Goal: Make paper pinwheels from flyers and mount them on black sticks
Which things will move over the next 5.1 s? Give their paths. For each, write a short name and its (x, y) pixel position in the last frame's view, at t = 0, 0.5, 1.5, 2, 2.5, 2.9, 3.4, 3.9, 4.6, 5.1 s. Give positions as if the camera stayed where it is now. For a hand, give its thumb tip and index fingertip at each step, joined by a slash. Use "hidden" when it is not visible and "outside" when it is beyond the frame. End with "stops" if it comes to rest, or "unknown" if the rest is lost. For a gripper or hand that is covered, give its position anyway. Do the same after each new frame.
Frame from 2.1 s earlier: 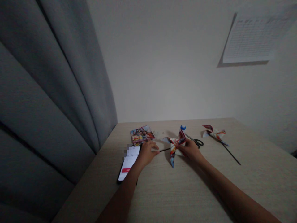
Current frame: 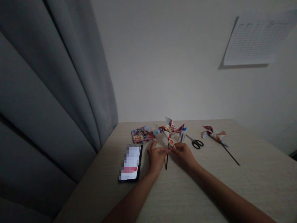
paper pinwheel on black stick: (169, 134) (169, 132) (192, 125) (204, 132) (203, 138) stops
left hand: (167, 151)/(167, 152) (166, 150)/(167, 150) (188, 145)/(188, 143) (203, 150)/(203, 147) (207, 155)/(207, 149) (209, 157)/(208, 151) (208, 161)/(208, 153) (182, 158)/(183, 152) (171, 157)/(171, 149) (154, 140)/(151, 134)

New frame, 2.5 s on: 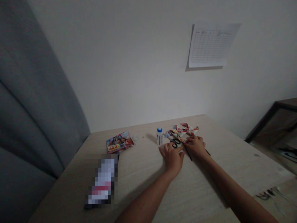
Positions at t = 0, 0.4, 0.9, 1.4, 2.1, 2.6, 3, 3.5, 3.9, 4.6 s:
square flyer with red and yellow print: (119, 142) (119, 142) (119, 142) (119, 142) (119, 142) (120, 143) (121, 144) (121, 146) (126, 156) (140, 166)
left hand: (184, 153)/(183, 147) (185, 155)/(184, 149) (184, 159)/(184, 151) (161, 162)/(161, 155) (150, 162)/(150, 154) (132, 148)/(129, 142) (128, 150)/(130, 148) (126, 147)/(129, 146) (135, 158)/(136, 159) (147, 166)/(150, 164)
right hand: (185, 143)/(185, 143) (185, 143)/(185, 143) (187, 142)/(185, 138) (164, 154)/(161, 155) (154, 158)/(149, 154) stops

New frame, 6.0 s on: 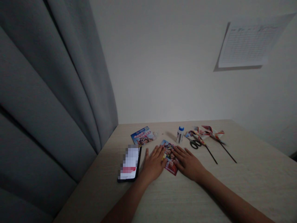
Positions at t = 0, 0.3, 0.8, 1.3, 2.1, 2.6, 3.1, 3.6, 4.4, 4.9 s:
square flyer with red and yellow print: (169, 157) (169, 157) (168, 155) (170, 150) stops
left hand: (166, 160)/(166, 149) (167, 160)/(166, 149) (167, 169)/(165, 154) (165, 155)/(166, 154) (163, 155)/(166, 152) (163, 155)/(166, 151) (163, 156)/(167, 152) (167, 154)/(170, 147) (169, 156)/(170, 146) (169, 156)/(169, 146)
right hand: (174, 163)/(171, 150) (175, 163)/(173, 149) (182, 163)/(174, 155) (179, 155)/(177, 156) (179, 154)/(177, 152) (179, 154)/(176, 150) (178, 154)/(177, 151) (178, 153)/(177, 151) (174, 154)/(179, 148) (187, 154)/(185, 146)

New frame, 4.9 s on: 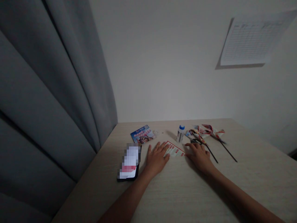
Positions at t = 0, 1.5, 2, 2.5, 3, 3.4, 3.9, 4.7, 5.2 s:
left hand: (169, 155)/(169, 145) (155, 154)/(155, 140) (149, 154)/(149, 140) (169, 155)/(169, 145) (169, 155)/(169, 145) (168, 155)/(168, 145) (164, 153)/(162, 143) (158, 146)/(161, 151) (159, 155)/(163, 149)
right hand: (188, 153)/(185, 145) (174, 154)/(171, 148) (176, 154)/(172, 147) (173, 154)/(172, 148) (186, 155)/(179, 148) (192, 155)/(182, 149) (179, 152)/(177, 148) (179, 149)/(178, 153) (178, 153)/(177, 152)

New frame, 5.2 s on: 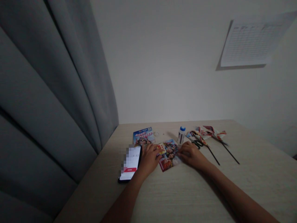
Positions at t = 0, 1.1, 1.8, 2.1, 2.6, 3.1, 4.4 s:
square flyer with red and yellow print: (168, 154) (170, 157) (169, 149) (170, 149) stops
left hand: (160, 157)/(164, 151) (165, 170)/(167, 156) (164, 164)/(165, 155) (163, 154)/(163, 156) (164, 153)/(166, 152) (164, 153)/(166, 151) (170, 152)/(171, 148)
right hand: (179, 155)/(178, 154) (183, 167)/(177, 156) (181, 154)/(178, 155) (181, 149)/(179, 149) (180, 151)/(178, 151) (180, 151)/(178, 151) (178, 152)/(179, 152)

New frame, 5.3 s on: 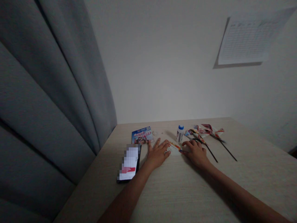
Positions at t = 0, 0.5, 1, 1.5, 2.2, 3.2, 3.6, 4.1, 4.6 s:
left hand: (170, 152)/(171, 143) (170, 152)/(171, 143) (172, 154)/(171, 143) (170, 154)/(169, 142) (153, 155)/(154, 142) (170, 153)/(168, 142) (161, 153)/(160, 140) (155, 154)/(154, 139) (155, 155)/(156, 144)
right hand: (184, 151)/(182, 145) (190, 150)/(183, 148) (175, 151)/(175, 150) (175, 152)/(175, 150) (176, 152)/(176, 150) (174, 153)/(176, 150) (179, 154)/(176, 150) (184, 151)/(175, 150) (186, 151)/(177, 147)

